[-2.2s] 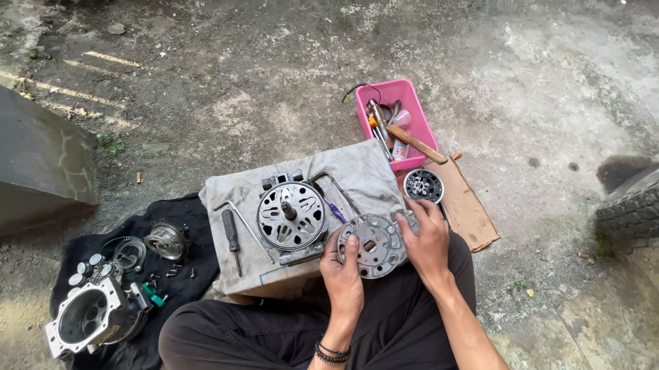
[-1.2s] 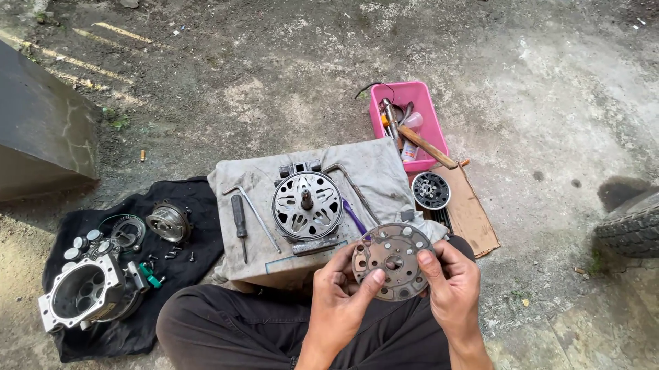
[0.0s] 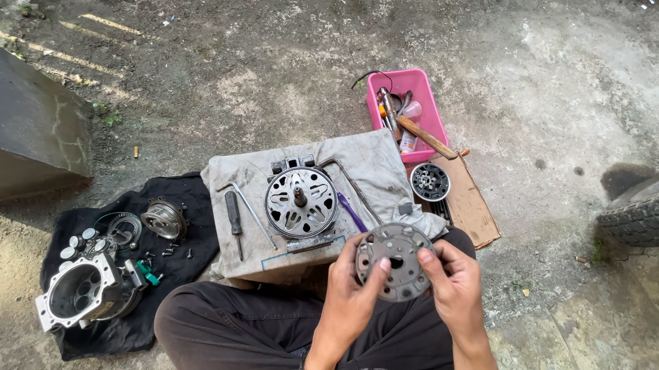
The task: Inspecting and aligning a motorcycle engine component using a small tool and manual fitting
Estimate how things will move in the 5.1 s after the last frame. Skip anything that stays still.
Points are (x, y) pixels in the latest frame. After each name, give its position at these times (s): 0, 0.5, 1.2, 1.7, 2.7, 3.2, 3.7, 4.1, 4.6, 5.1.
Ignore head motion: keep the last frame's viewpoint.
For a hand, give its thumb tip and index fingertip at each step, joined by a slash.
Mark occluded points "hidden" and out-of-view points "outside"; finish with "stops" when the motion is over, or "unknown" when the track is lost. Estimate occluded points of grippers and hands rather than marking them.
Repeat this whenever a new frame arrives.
round perforated metal plate: (395, 262) (389, 244) (385, 232) (387, 231) (384, 232) (383, 233) stops
small gray sandpaper piece: (405, 209) (405, 209) (418, 206) hidden hidden hidden hidden hidden hidden hidden
left hand: (386, 264)/(381, 238) (375, 246)/(378, 231) (382, 241)/(375, 219) (384, 238)/(374, 212) (380, 244)/(372, 219) (381, 242)/(373, 213) stops
right hand: (420, 254)/(417, 268) (425, 218)/(428, 212) (416, 210)/(418, 205) (397, 229)/(394, 227) (387, 232)/(378, 228) (388, 229)/(379, 227) (391, 226)/(379, 222) (390, 220)/(377, 212) (391, 228)/(376, 218) (390, 220)/(377, 210)

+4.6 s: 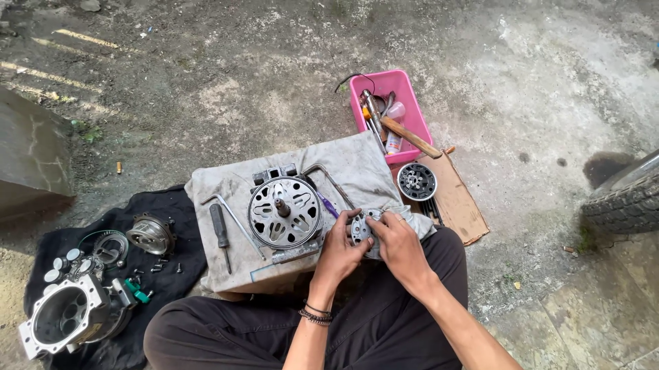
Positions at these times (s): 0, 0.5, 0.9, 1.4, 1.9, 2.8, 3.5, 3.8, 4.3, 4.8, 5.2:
right hand: (379, 230)/(364, 221) (378, 222)/(365, 212) (381, 234)/(366, 225) (378, 220)/(367, 214) (380, 224)/(369, 215) (385, 218)/(373, 211) (390, 215)/(380, 208) (381, 221)/(370, 216) (385, 232)/(376, 230) (383, 220)/(371, 221) (384, 221)/(372, 223)

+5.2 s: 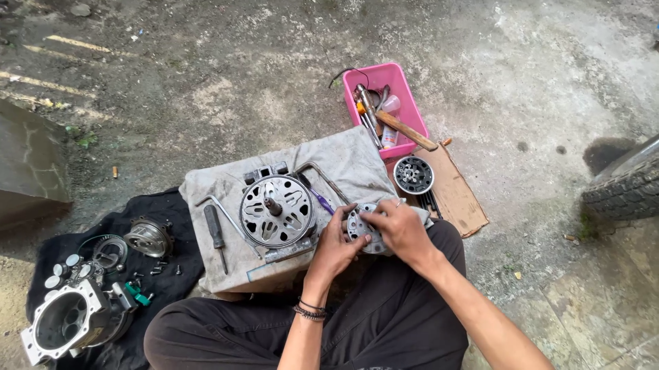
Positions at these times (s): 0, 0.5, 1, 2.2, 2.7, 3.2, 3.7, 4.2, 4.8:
left hand: (367, 238)/(355, 207) (368, 239)/(355, 206) (365, 239)/(358, 204) (369, 240)/(358, 205) (356, 229)/(358, 202) (349, 224)/(354, 205) (350, 227)/(355, 208) (344, 222)/(350, 209) (365, 240)/(352, 201)
right hand: (377, 216)/(365, 218) (375, 219)/(360, 220) (369, 227)/(357, 230) (372, 228)/(360, 231) (380, 206)/(373, 201) (376, 213)/(374, 207) (378, 206)/(374, 205) (374, 201)/(372, 205) (382, 199)/(376, 201)

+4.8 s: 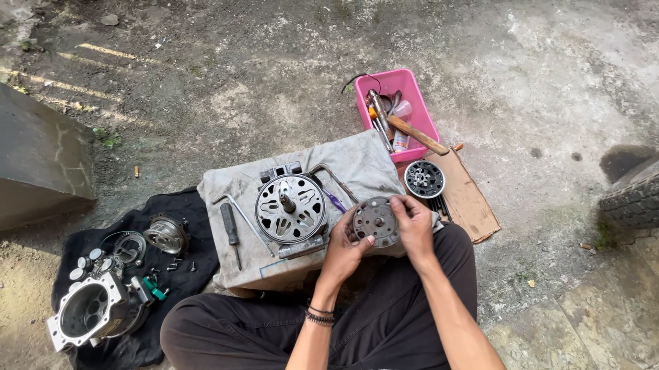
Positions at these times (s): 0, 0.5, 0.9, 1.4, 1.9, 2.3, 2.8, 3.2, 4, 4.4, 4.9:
round perforated metal plate: (377, 222) (385, 229) (379, 240) (330, 248) (279, 213) (280, 202) stops
left hand: (373, 240)/(362, 202) (374, 248)/(366, 221) (354, 271)/(352, 246) (301, 271)/(300, 245) (239, 237)/(242, 216) (241, 224)/(242, 205) (243, 219)/(245, 203) (241, 218)/(245, 204) (243, 222)/(244, 209) stops
right hand: (392, 200)/(385, 202) (412, 239)/(407, 225) (406, 256)/(402, 235) (366, 250)/(363, 249) (322, 209)/(317, 196) (320, 198)/(315, 183) (316, 194)/(315, 189) (311, 197)/(316, 197) (313, 195)/(314, 192) (311, 196)/(314, 183) (325, 191)/(314, 185)

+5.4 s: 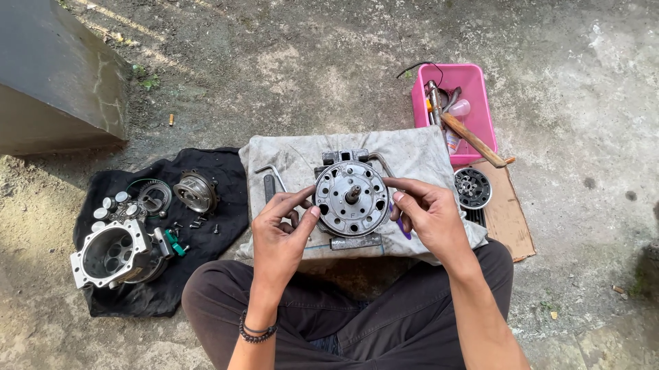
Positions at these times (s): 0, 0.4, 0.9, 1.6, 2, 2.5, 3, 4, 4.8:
left hand: (318, 210)/(315, 188) (319, 209)/(317, 188) (319, 209)/(317, 187) (318, 209)/(320, 187) (321, 209)/(324, 185) (320, 209)/(324, 185) (321, 210)/(319, 184) (328, 215)/(322, 180) (298, 235)/(295, 212)
right hand: (397, 195)/(386, 180) (396, 197)/(386, 181) (392, 200)/(386, 179) (386, 200)/(384, 180) (382, 204)/(384, 178) (383, 201)/(385, 176) (385, 196)/(386, 174) (383, 201)/(381, 176) (447, 201)/(446, 201)

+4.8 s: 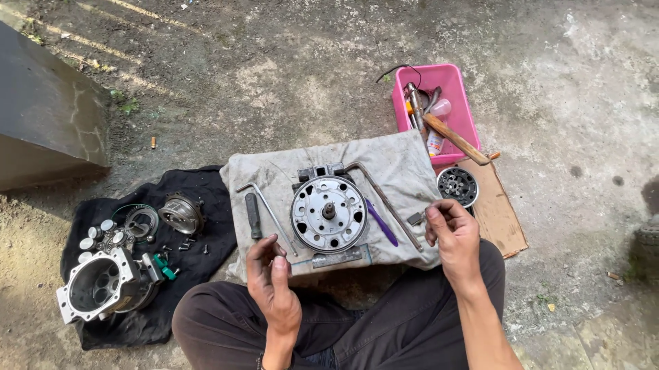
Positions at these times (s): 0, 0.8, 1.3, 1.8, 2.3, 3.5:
left hand: (281, 260)/(276, 237) (403, 324)/(402, 331) (419, 298)/(423, 311) (416, 305)/(418, 313) (410, 310)/(414, 308) (389, 290)/(394, 277)
right hand: (429, 211)/(428, 211) (491, 207)/(494, 200) (448, 199)/(458, 195) (451, 195)/(458, 184) (478, 184)/(482, 180) (447, 257)/(455, 250)

